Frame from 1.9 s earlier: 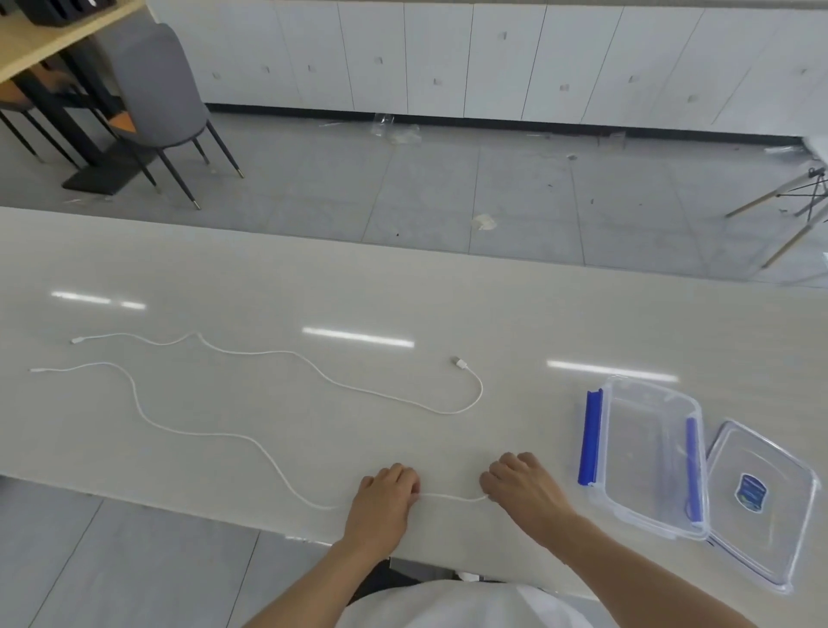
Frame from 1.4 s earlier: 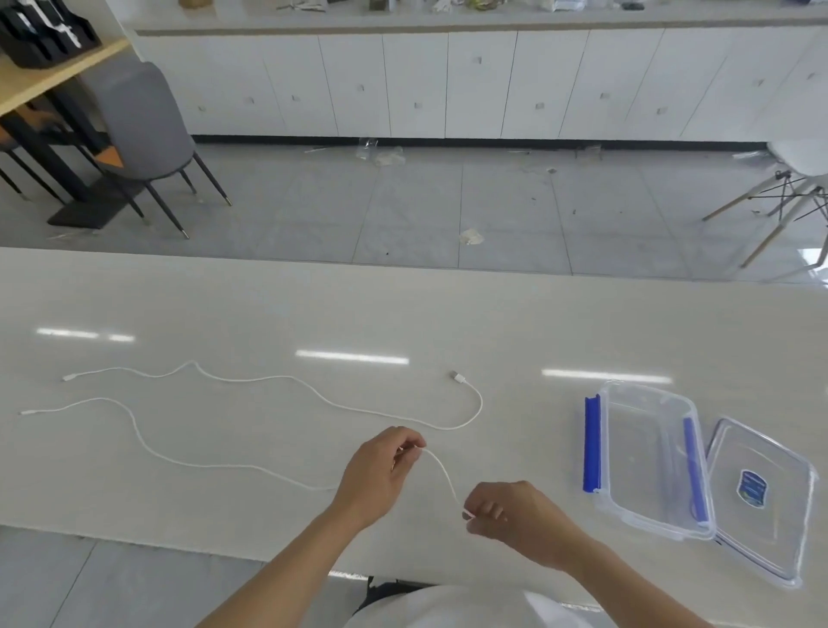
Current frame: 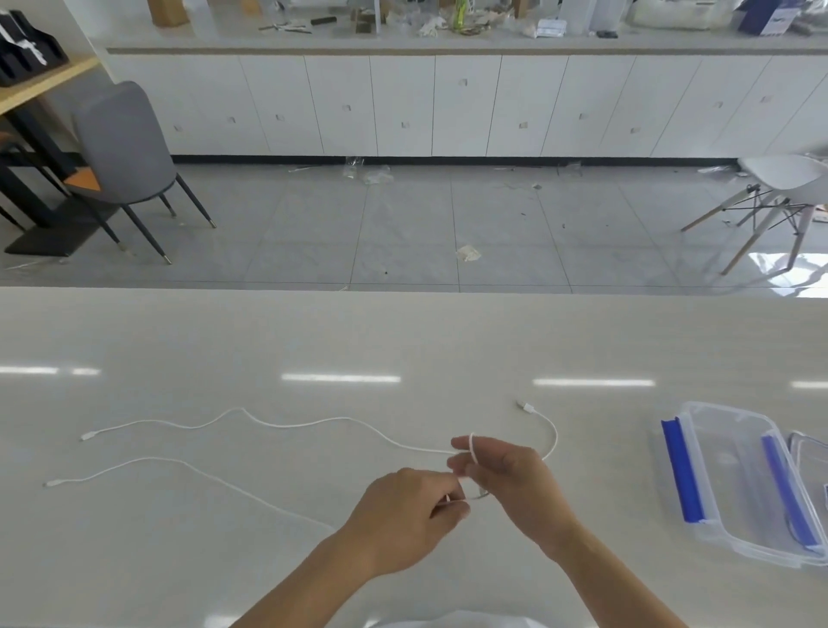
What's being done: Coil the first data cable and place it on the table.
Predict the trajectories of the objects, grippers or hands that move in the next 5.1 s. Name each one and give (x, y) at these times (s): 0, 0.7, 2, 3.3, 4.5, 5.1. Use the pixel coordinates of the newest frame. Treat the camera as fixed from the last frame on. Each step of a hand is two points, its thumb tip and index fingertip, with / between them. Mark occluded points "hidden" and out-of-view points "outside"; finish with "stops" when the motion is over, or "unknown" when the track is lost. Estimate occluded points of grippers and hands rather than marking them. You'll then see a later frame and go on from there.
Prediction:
white data cable: (304, 517) (458, 457) (435, 460) (446, 467) (477, 413) (444, 462)
left hand: (464, 495)/(453, 497) (423, 425)/(430, 437) (428, 436)/(424, 432) (437, 455)/(424, 455) (458, 463)/(461, 479) (434, 436)/(423, 437)
right hand: (467, 466)/(451, 459) (452, 452)/(430, 451) (436, 470)/(420, 484) (449, 457)/(437, 478) (468, 412)/(460, 392) (444, 454)/(428, 481)

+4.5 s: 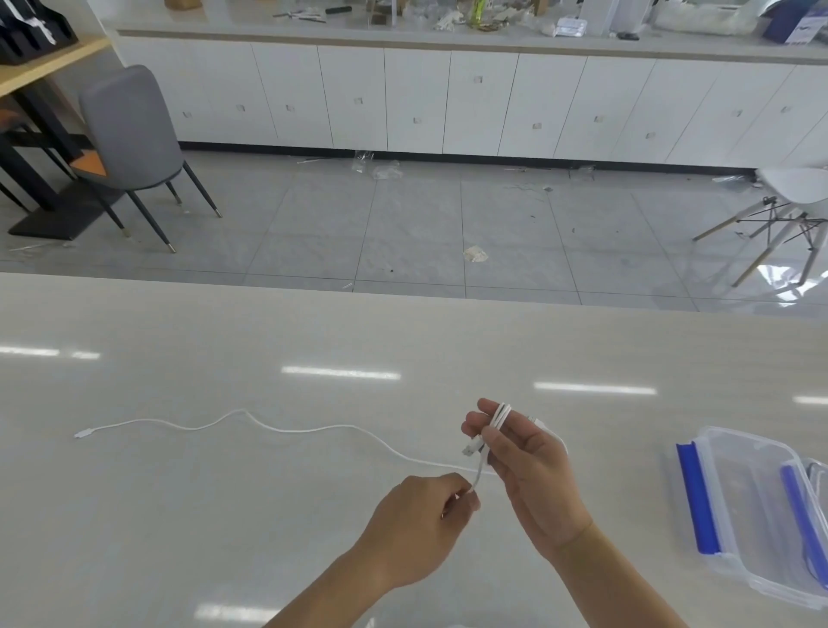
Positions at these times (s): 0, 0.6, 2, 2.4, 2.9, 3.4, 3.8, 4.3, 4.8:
white data cable: (490, 434) (456, 485) (470, 452) (465, 476) (472, 496) (470, 473) (481, 464) (468, 473) (457, 483)
left hand: (471, 489)/(472, 505) (449, 463)/(437, 462) (462, 469)/(461, 465) (454, 463)/(455, 456) (466, 477)/(471, 466) (450, 456)/(447, 435) (454, 455)/(443, 427) (464, 482)/(466, 464) (463, 489)/(450, 465)
right hand: (483, 434)/(475, 412) (458, 481)/(439, 508) (464, 465)/(451, 472) (454, 491)/(449, 503) (455, 504)/(451, 519) (458, 480)/(453, 488) (463, 468)/(449, 454) (456, 481)/(446, 483) (460, 483)/(459, 482)

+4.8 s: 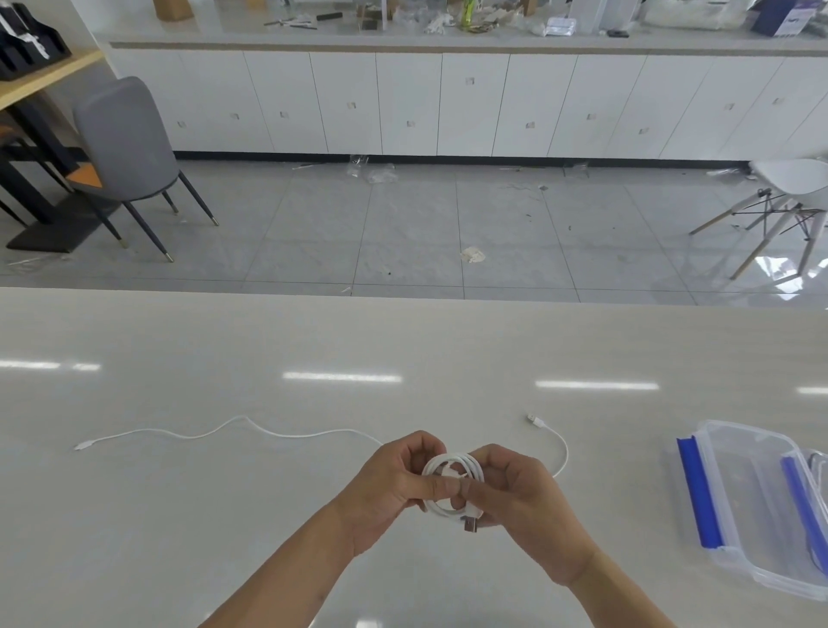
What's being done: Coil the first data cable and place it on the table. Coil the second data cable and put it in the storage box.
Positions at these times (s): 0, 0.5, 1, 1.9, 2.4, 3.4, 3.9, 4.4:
white data cable: (454, 484) (448, 487) (459, 474) (584, 541) (632, 529) (626, 508) stops
left hand: (461, 490)/(447, 466) (459, 480)/(444, 470) (442, 448)/(458, 454) (572, 524)/(561, 517) (615, 513)/(607, 507) (604, 505)/(599, 494) (569, 484)/(569, 475) (555, 472)/(543, 466)
right hand: (458, 484)/(457, 484) (461, 480)/(465, 487) (464, 488)/(457, 460) (607, 563)/(589, 527) (644, 545)/(635, 520) (642, 519)/(635, 496) (634, 475)/(615, 452) (579, 446)/(554, 439)

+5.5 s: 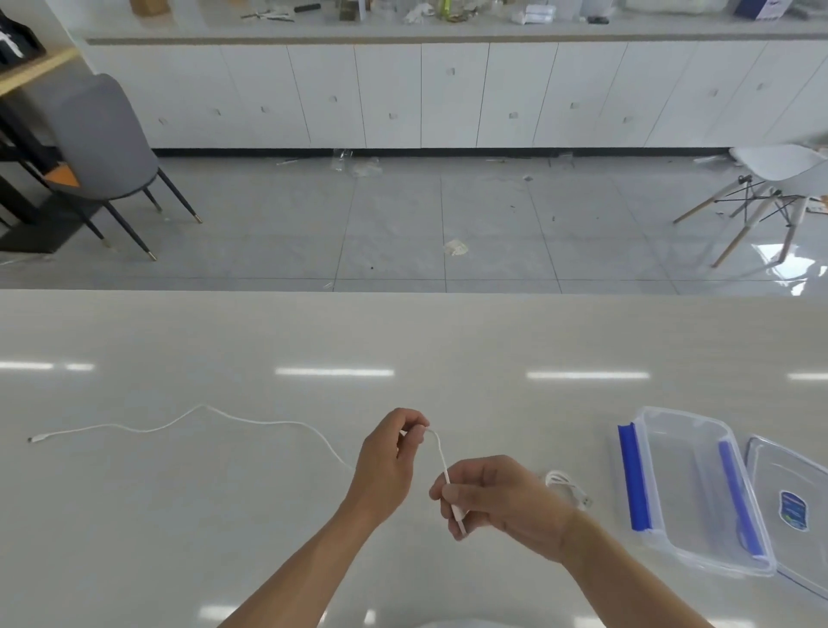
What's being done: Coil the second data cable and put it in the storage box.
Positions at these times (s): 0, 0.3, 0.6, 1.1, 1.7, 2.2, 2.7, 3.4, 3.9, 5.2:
white data cable: (287, 422) (271, 428) (270, 442) (364, 481) (371, 454) (403, 427) (367, 468) (389, 432) (393, 420) (359, 465)
left hand: (418, 429)/(428, 431) (390, 475)/(415, 482) (376, 487)/(384, 499) (325, 469)/(323, 467) (338, 429)/(341, 449) (353, 469)/(362, 484) (321, 434)/(316, 441) (342, 436)/(343, 465) (348, 471)/(349, 487) (314, 420)/(309, 423)
right hand: (440, 495)/(430, 500) (397, 469)/(386, 439) (373, 452)/(369, 422) (358, 476)/(334, 488) (325, 451)/(312, 442) (377, 421)/(371, 409) (342, 449)/(319, 473) (339, 420)/(324, 409) (363, 419)/(352, 400) (318, 465)/(297, 469)

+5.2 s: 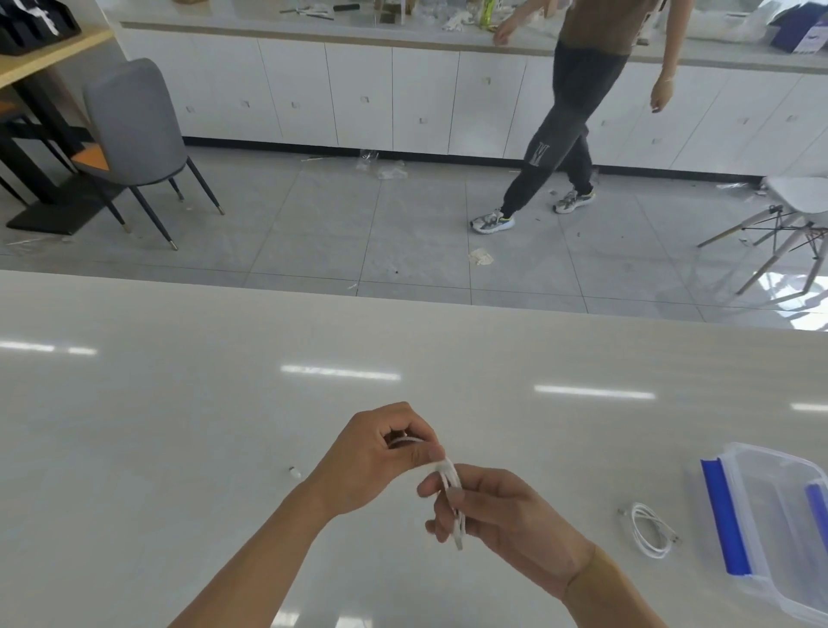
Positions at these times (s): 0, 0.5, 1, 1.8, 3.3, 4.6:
white data cable: (452, 489) (483, 446) (464, 486) (475, 469) (465, 485) (462, 501)
left hand: (439, 446)/(433, 449) (465, 494)/(474, 520) (453, 485)/(439, 484) (447, 451)/(452, 480) (453, 468)/(443, 466) (451, 490)/(456, 483)
right hand: (448, 496)/(421, 498) (477, 436)/(466, 420) (460, 485)/(449, 505) (463, 456)/(438, 457) (449, 488)/(438, 484) (460, 504)/(464, 509)

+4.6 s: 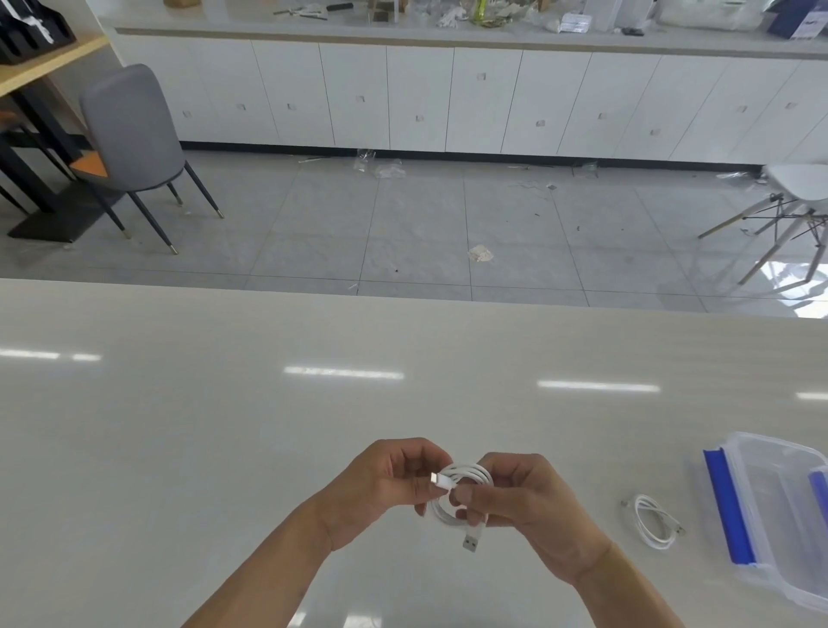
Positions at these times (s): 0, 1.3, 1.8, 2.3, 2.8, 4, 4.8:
white data cable: (462, 495) (492, 479) (583, 501) (773, 510) (800, 500) (761, 479) (775, 476)
left hand: (451, 484)/(456, 477) (475, 483)/(481, 474) (563, 497)/(566, 499) (745, 497)/(737, 489) (773, 482)/(771, 480) (788, 491)/(763, 495) (793, 484)/(795, 496)
right hand: (460, 498)/(464, 503) (514, 489)/(497, 476) (612, 508)/(597, 493) (803, 522)/(788, 510) (821, 509)/(815, 505) (778, 499)/(767, 485) (765, 499)/(783, 478)

